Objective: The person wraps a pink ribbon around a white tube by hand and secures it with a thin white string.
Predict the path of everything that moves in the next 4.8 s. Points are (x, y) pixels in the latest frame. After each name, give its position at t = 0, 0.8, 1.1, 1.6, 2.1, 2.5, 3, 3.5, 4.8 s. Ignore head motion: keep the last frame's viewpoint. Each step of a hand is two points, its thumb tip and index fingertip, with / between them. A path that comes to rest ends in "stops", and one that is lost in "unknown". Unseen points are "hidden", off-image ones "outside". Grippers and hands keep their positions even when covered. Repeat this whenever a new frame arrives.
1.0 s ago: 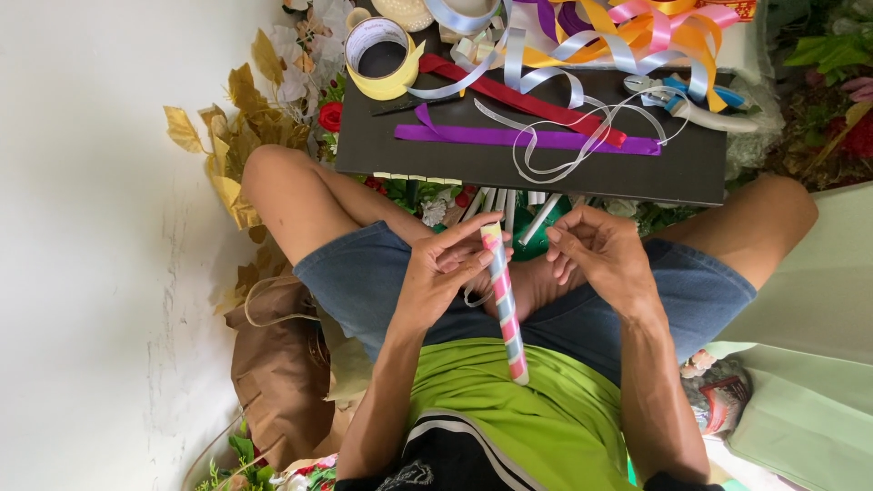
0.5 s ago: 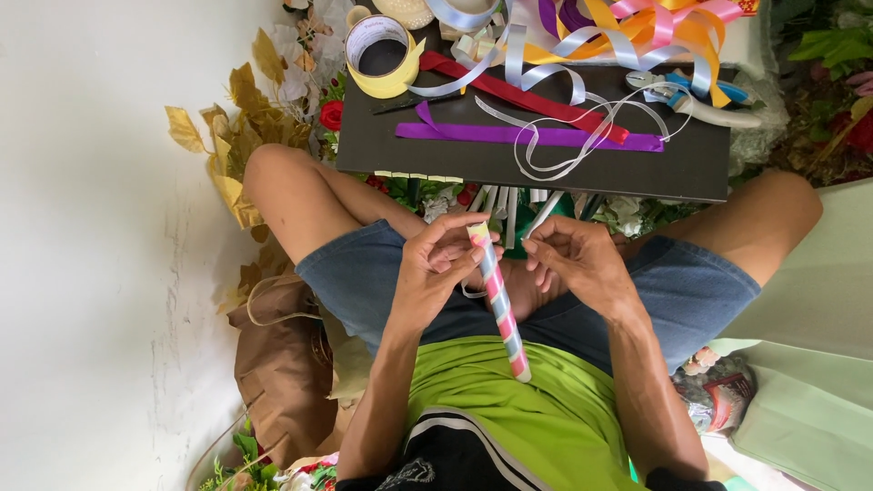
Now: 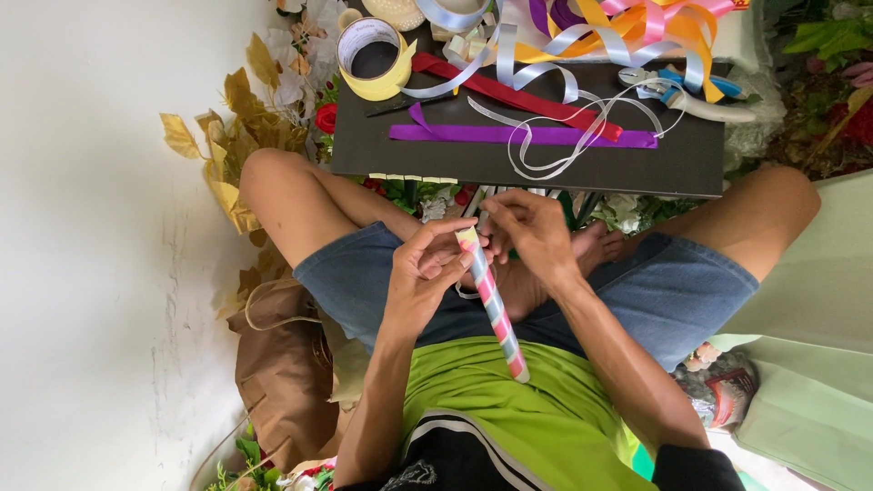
small piece of yellow tape: (450, 180) (447, 179) (446, 180) (465, 253) stops
left hand: (478, 255)/(476, 218) (459, 271)/(453, 235) (455, 272)/(451, 234) (454, 269)/(447, 233) (457, 269)/(449, 235) (458, 268)/(451, 233) stops
right hand: (489, 206)/(484, 207) (450, 180)/(452, 186) (453, 179)/(454, 188) (473, 245)/(473, 247) (465, 255)/(462, 257) (464, 257)/(463, 255) (470, 254)/(475, 255) (464, 260)/(465, 257) (471, 254)/(467, 251)

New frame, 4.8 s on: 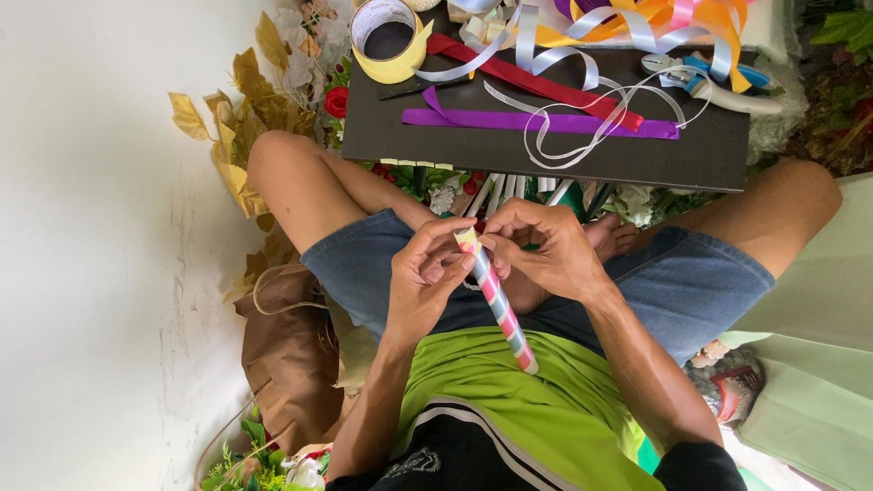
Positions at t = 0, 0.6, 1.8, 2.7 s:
tube wrapped in pink and pale blue ribbon: (496, 300) (497, 300) (495, 300) (511, 253)
left hand: (473, 255)/(467, 218) (472, 256)/(467, 218) (469, 252)/(466, 216) (487, 247)/(488, 235)
right hand: (483, 241)/(479, 238) (482, 241)/(478, 236) (485, 250)/(477, 234) (509, 279)/(523, 223)

